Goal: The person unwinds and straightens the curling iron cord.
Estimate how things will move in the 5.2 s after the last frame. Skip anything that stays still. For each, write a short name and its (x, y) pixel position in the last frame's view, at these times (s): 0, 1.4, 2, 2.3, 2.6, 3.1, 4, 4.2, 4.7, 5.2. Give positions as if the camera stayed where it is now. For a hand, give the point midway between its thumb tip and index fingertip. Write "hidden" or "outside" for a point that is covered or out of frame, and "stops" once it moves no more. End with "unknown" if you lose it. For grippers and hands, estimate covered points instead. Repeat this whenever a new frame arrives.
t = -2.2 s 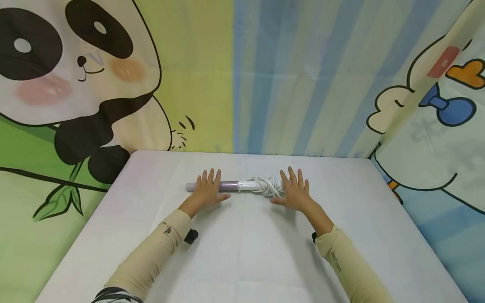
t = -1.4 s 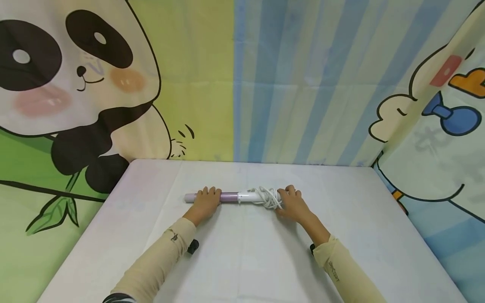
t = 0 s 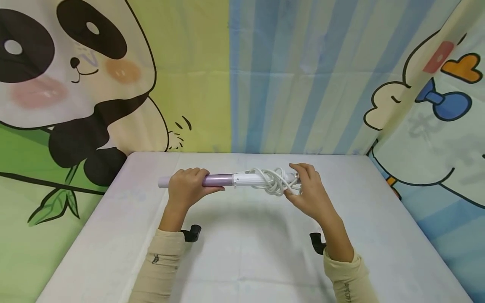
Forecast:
right hand: (287, 179) (307, 173) (307, 175) (309, 178) (311, 180) (307, 184) (302, 176) (303, 175) (302, 182) (301, 183)

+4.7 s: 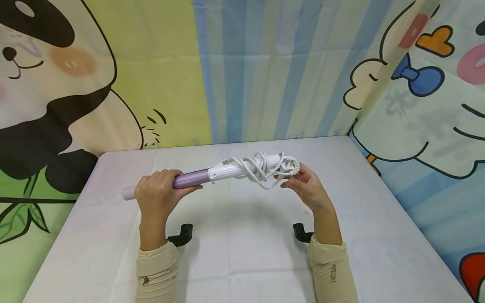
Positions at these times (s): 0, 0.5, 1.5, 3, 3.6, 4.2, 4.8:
right hand: (284, 172) (283, 173) (284, 173) (283, 171) (282, 174) (280, 173) (274, 177)

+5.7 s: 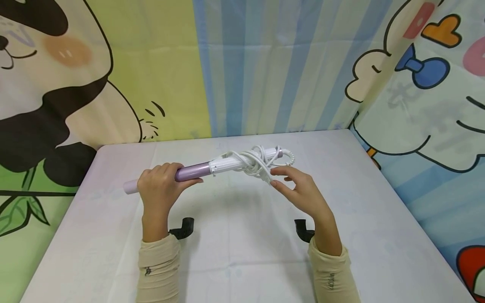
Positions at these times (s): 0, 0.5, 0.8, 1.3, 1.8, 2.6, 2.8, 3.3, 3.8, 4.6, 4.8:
purple and white curling iron with cord: (208, 168) (209, 168) (210, 170) (217, 176) (218, 178) (211, 173) (204, 168) stops
left hand: (187, 175) (187, 175) (188, 176) (195, 180) (196, 182) (190, 178) (183, 175) stops
right hand: (270, 179) (265, 185) (273, 180) (287, 167) (292, 162) (309, 159) (313, 161) (321, 173) (306, 177) (259, 186) (259, 188)

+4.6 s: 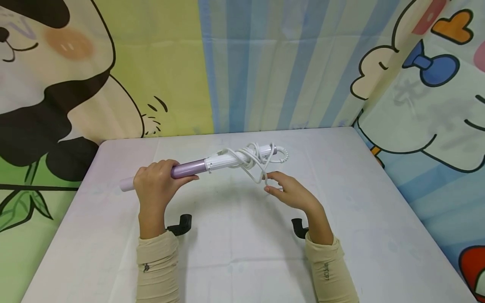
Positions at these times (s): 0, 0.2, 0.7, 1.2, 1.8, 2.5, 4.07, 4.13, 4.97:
right hand: (262, 183) (263, 186) (269, 180) (278, 174) (288, 165) (303, 157) (302, 163) (298, 165) (286, 169)

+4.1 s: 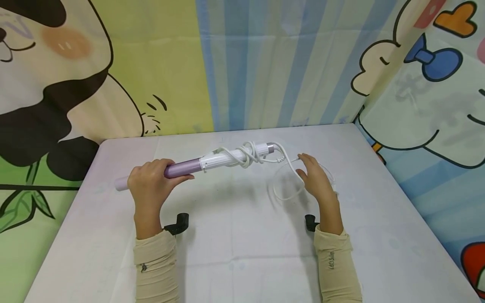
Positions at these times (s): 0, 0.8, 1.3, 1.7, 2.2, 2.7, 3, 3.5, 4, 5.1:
purple and white curling iron with cord: (199, 164) (198, 163) (195, 162) (192, 160) (193, 159) (199, 160) (201, 162) (200, 162) (199, 162) (184, 153)
left hand: (179, 170) (177, 170) (174, 170) (172, 168) (172, 167) (177, 168) (179, 169) (179, 170) (178, 169) (163, 163)
right hand: (298, 162) (286, 167) (291, 163) (287, 167) (289, 172) (268, 171) (265, 173) (277, 168) (287, 164) (269, 176)

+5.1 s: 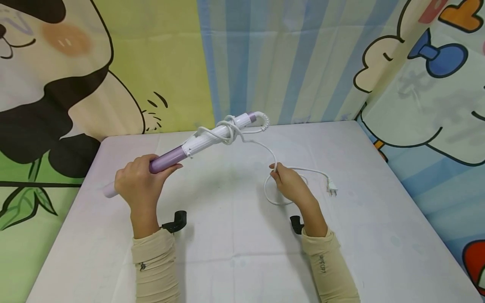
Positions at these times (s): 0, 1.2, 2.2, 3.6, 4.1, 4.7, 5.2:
purple and white curling iron with cord: (184, 151) (195, 155) (200, 161) (184, 151) (193, 153) (196, 155) (201, 159)
left hand: (164, 161) (174, 163) (179, 168) (165, 162) (172, 161) (176, 162) (179, 165)
right hand: (270, 174) (278, 161) (283, 160) (281, 167) (264, 167) (226, 194) (244, 181)

